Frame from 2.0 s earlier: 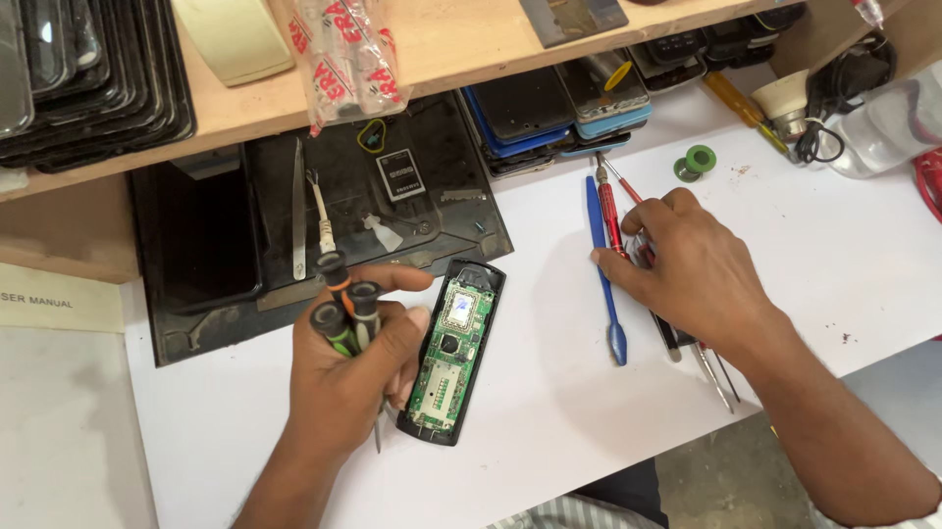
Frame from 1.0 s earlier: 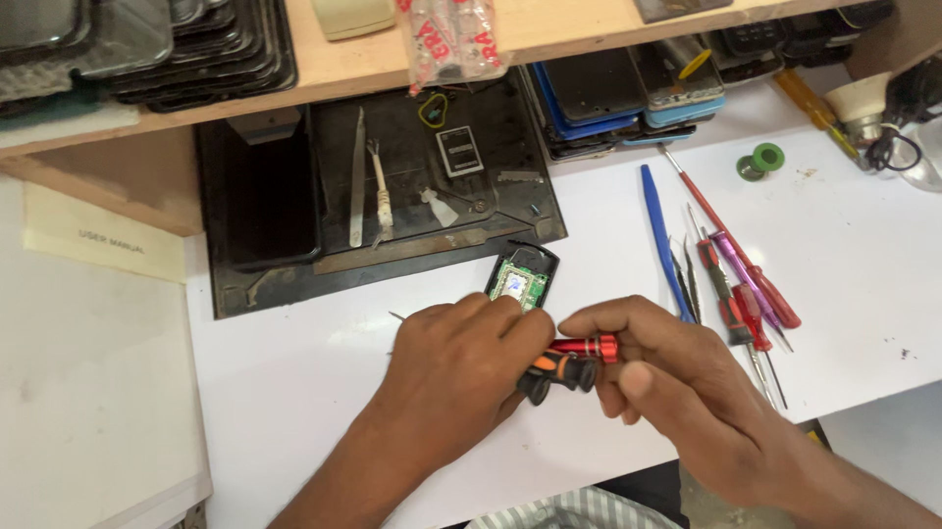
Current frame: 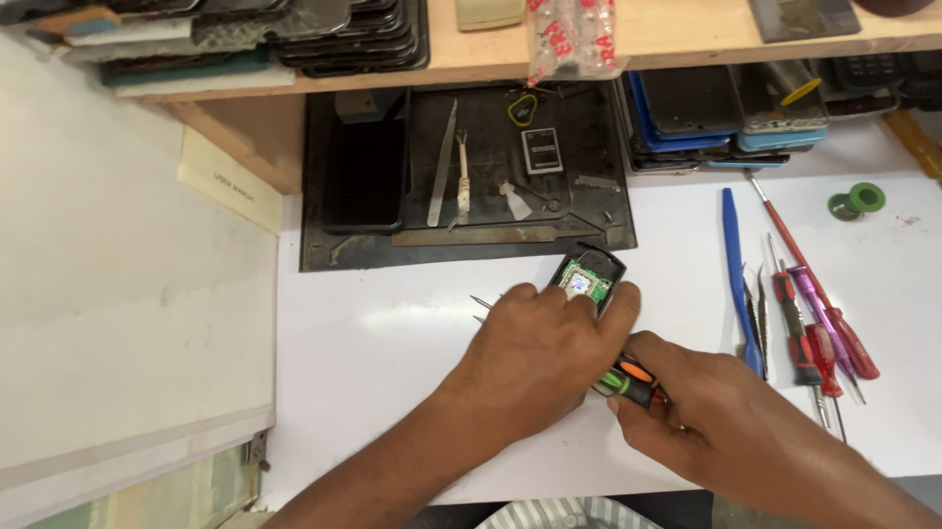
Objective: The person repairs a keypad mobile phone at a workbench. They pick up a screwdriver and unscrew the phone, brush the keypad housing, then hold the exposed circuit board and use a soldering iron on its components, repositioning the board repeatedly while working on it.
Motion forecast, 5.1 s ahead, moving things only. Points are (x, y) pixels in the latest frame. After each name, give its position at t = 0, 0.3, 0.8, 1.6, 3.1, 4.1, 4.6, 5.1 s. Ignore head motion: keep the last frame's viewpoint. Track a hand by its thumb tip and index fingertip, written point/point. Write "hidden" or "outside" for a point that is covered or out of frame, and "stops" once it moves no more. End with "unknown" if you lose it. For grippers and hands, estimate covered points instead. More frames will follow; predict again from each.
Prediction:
bunch of black, green and orange screwdrivers: (624, 379) (618, 393) (898, 274) (931, 163) (894, 171) stops
metallic red screwdriver: (658, 397) hidden hidden hidden (918, 176) stops
yellow tester screwdriver: (916, 144) (916, 144) (916, 144) (916, 144) (926, 149) (922, 153) (913, 164) (923, 173)
left hand: (584, 352)/(609, 297) (587, 363)/(616, 307) (559, 316)/(556, 237) (533, 306)/(522, 262) (538, 321)/(532, 283) (533, 323)/(529, 285) (543, 320)/(538, 288) (548, 318)/(544, 288)
right hand: (616, 417)/(631, 390) (612, 419)/(641, 399) (802, 335)/(848, 348) (858, 218)/(919, 214) (918, 176)/(937, 175) (890, 202)/(928, 182) (912, 196)/(897, 160) (909, 202)/(914, 191)

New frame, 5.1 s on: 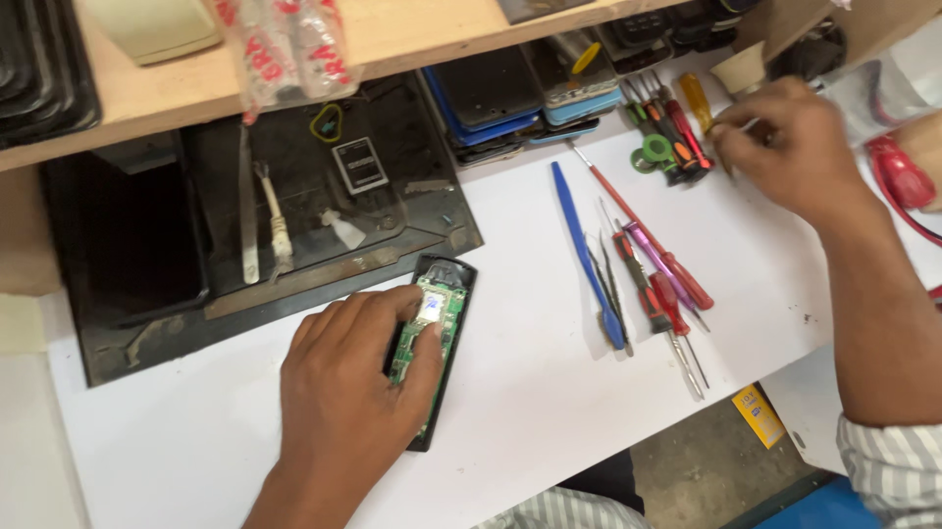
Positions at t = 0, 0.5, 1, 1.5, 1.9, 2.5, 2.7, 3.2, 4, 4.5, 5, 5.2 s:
long red screwdriver: (643, 229) (643, 229) (643, 229) (771, 211) (756, 169) (772, 196) stops
green solder wire spool: (652, 154) (652, 154) (652, 154) (652, 154) (652, 154) (652, 154) (626, 155) (532, 182) (287, 146) stops
purple screwdriver: (656, 259) (656, 259) (656, 259) (656, 259) (656, 259) (656, 259) (656, 259) hidden hidden (650, 253) (762, 168) (768, 84)
tiny black phone speaker part: hidden (462, 330) (435, 321) (413, 323) (406, 321) (412, 327) (406, 321) (424, 318) (436, 307) (415, 315) stops
left hand: (428, 332)/(414, 303) (457, 343)/(472, 315) (428, 335)/(426, 322) (408, 331)/(407, 321) (400, 331)/(399, 319) (408, 337)/(404, 325) (401, 331)/(400, 319) (425, 329)/(417, 318) (438, 319)/(434, 309) (414, 329)/(407, 318) stops
right hand: (713, 131)/(715, 120) (477, 350)/(468, 326) (674, 254)/(683, 232) (776, 247)/(787, 241) (739, 216)/(746, 176) (638, 190)/(655, 141) (615, 172)/(628, 140) (535, 204)/(537, 157) (480, 203)/(474, 143) (664, 287)/(675, 268) (748, 188)/(747, 187) (773, 113)/(782, 99)

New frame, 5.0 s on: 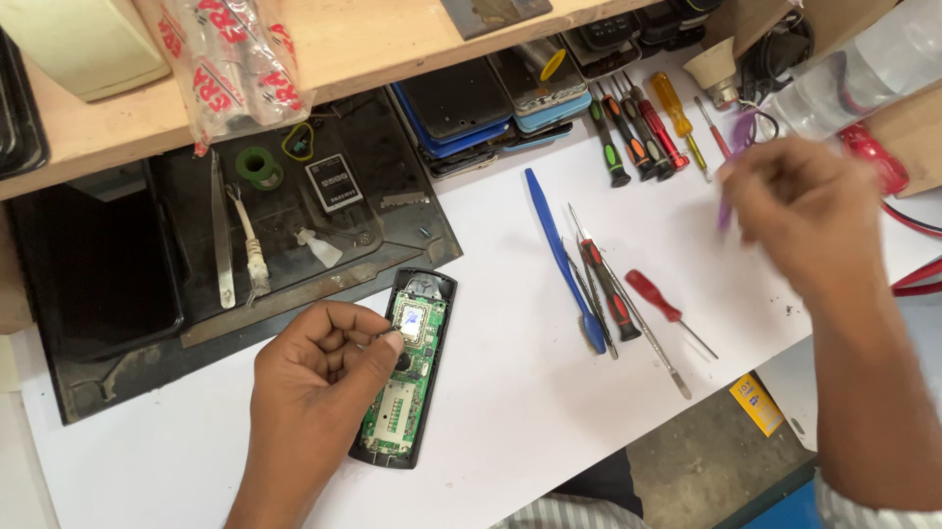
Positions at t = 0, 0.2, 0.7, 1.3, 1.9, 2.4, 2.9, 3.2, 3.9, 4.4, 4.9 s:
black keypad phone handset: (405, 370) (405, 370) (405, 370) (405, 370) (405, 370) (405, 370) (405, 370) (405, 370) (405, 370) (405, 370) (412, 337)
purple screwdriver: (734, 165) (737, 80) (692, 123) stops
short red screwdriver: (668, 310) (668, 310) (668, 310) (756, 129) (675, 142) stops
thin metal spudger: (643, 325) (643, 325) (643, 325) (643, 325) (638, 307) (640, 245) (715, 170) (708, 169) hidden hidden (413, 286)
tiny black phone speaker part: (397, 331) (395, 330) (391, 332) (398, 332) (401, 334) (402, 329) (404, 330) (405, 334) (418, 340) (481, 370) hidden
left hand: (395, 342)/(389, 334) (396, 339)/(390, 331) (391, 345)/(385, 337) (399, 345)/(392, 334) (400, 347)/(393, 337) (400, 342)/(396, 331) (404, 343)/(397, 335) (403, 345)/(397, 339) (423, 354)/(414, 348) (486, 381)/(480, 371) (491, 425)/(497, 409)
right hand: (727, 182)/(726, 181) (747, 107)/(755, 92) (689, 226)/(692, 223) (755, 140)/(770, 127) (650, 318)/(671, 318) (654, 256)/(666, 250) (706, 156)/(727, 150) (708, 155)/(718, 141) (730, 185)/(747, 186) (729, 216)/(740, 216) (547, 264)/(526, 244)

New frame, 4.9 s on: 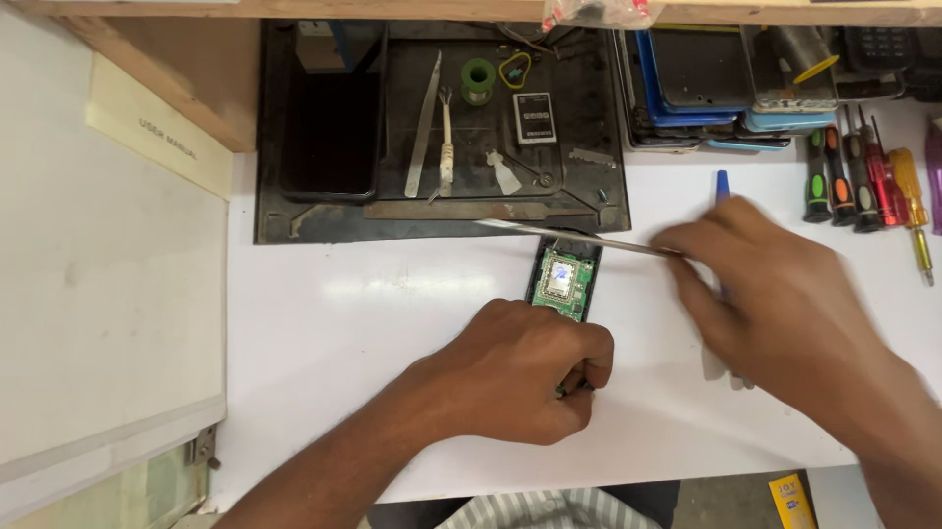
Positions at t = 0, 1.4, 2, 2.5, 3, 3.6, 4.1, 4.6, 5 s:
black keypad phone handset: (562, 287) (548, 356) stops
thin metal spudger: (589, 238) (458, 223) stops
red and black screwdriver: hidden (749, 309) (854, 170) (854, 184) stops
black curved tweezers: (743, 324) (743, 324) (743, 324) (747, 301) (751, 297) (747, 280) hidden hidden hidden
blue toothbrush: (724, 287) (724, 287) (724, 287) (725, 274) (804, 264) (699, 303) stops
tiny black phone speaker part: hidden (566, 361) (544, 354) (546, 362) (547, 362) (548, 357) (552, 358) (546, 375) (527, 356)
left hand: (570, 402)/(579, 391) (558, 382)/(555, 368) (537, 371)/(534, 359) (541, 382)/(534, 369) (541, 383)/(540, 365) (545, 377)/(539, 364) (548, 379)/(541, 368) (537, 392)/(536, 377) (520, 370)/(518, 353)
right hand: (683, 274)/(668, 247) (745, 325)/(765, 320) (844, 186)/(862, 191) (706, 338)/(749, 343) (798, 321)/(814, 322) (723, 322)/(763, 305) (866, 180)/(887, 193) (937, 316)/outside (931, 215)/outside

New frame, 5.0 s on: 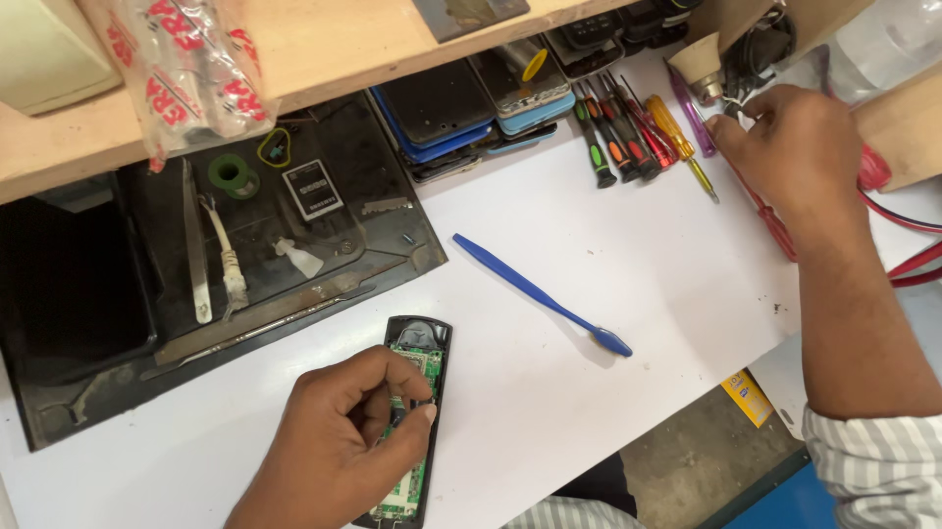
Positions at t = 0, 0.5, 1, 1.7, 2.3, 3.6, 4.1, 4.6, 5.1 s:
black keypad phone handset: (405, 422) (405, 422) (405, 422) (405, 422) (405, 422) (405, 422) (405, 422) (405, 422) (428, 409)
yellow tester screwdriver: (680, 143) (680, 143) (709, 101) (680, 131) (669, 117) (676, 136) stops
purple screwdriver: (693, 115) (684, 119) (689, 135) stops
tiny black phone speaker part: (428, 403) (430, 405) (434, 404) (434, 404) (427, 396) (413, 364) (435, 335) (431, 354) (483, 275)
left hand: (426, 419)/(419, 403) (432, 426)/(424, 407) (438, 426)/(433, 408) (436, 425)/(431, 404) (432, 416)/(425, 399) (421, 376)/(417, 363) (432, 359)/(433, 344) (417, 340)/(441, 341) (475, 387)/(395, 345)
right hand: (721, 126)/(751, 114) (710, 140)/(710, 133) (765, 148)/(766, 156) (678, 55)/(682, 49) (695, 150)/(694, 145) (643, 58)/(658, 32) (489, 360)/(465, 321) (468, 356)/(449, 327) (508, 280)/(503, 259)

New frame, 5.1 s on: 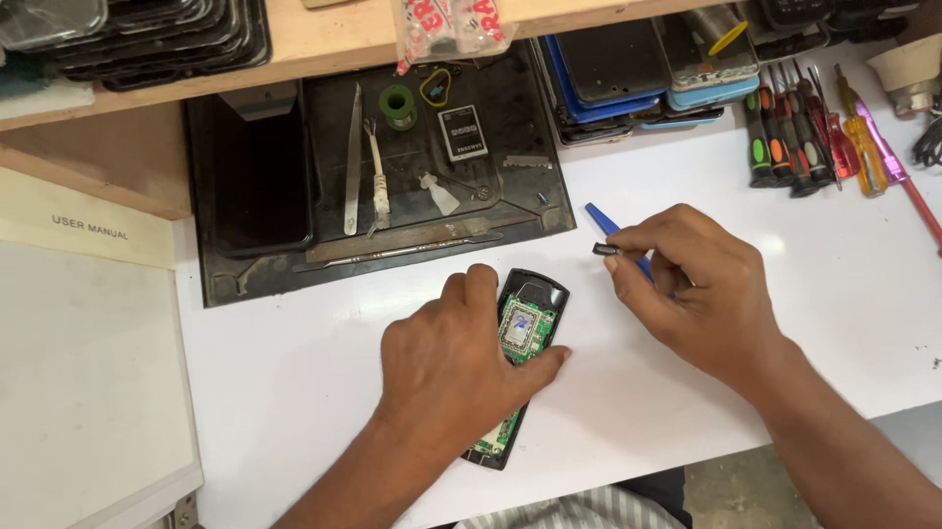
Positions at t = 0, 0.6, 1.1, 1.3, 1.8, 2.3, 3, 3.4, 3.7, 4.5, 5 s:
black keypad phone handset: (515, 367) (486, 343) (444, 331) (436, 338) (446, 314) (447, 305) (447, 306) (453, 323) (440, 323) (436, 314) (436, 304)
blue toothbrush: (636, 256) (636, 256) (636, 256) (636, 256) (666, 265) (587, 321) (495, 281) (509, 245) (499, 303) (482, 364) (498, 296)
tiny black phone speaker part: (606, 250) (585, 272) (585, 272) (585, 272) (585, 272) (585, 272) (585, 272) (585, 272) (585, 272) (585, 272) hidden
left hand: (556, 361)/(488, 302) (490, 274)/(494, 269) (433, 258)/(488, 251) (426, 262)/(485, 252) (430, 237)/(489, 236) (427, 225)/(498, 250) (419, 212)/(497, 248) (409, 216)/(506, 249) (413, 220)/(491, 247) (402, 216)/(479, 223) (405, 213)/(466, 221)
right hand: (615, 265)/(616, 242) (649, 222)/(649, 200) (683, 225)/(707, 184) (641, 233)/(653, 198) (651, 259)/(659, 240) (645, 270)/(618, 247) (566, 277)/(541, 246) (582, 258)/(563, 239) (568, 302)/(551, 288) (554, 351)/(543, 344) (558, 300)/(545, 285)

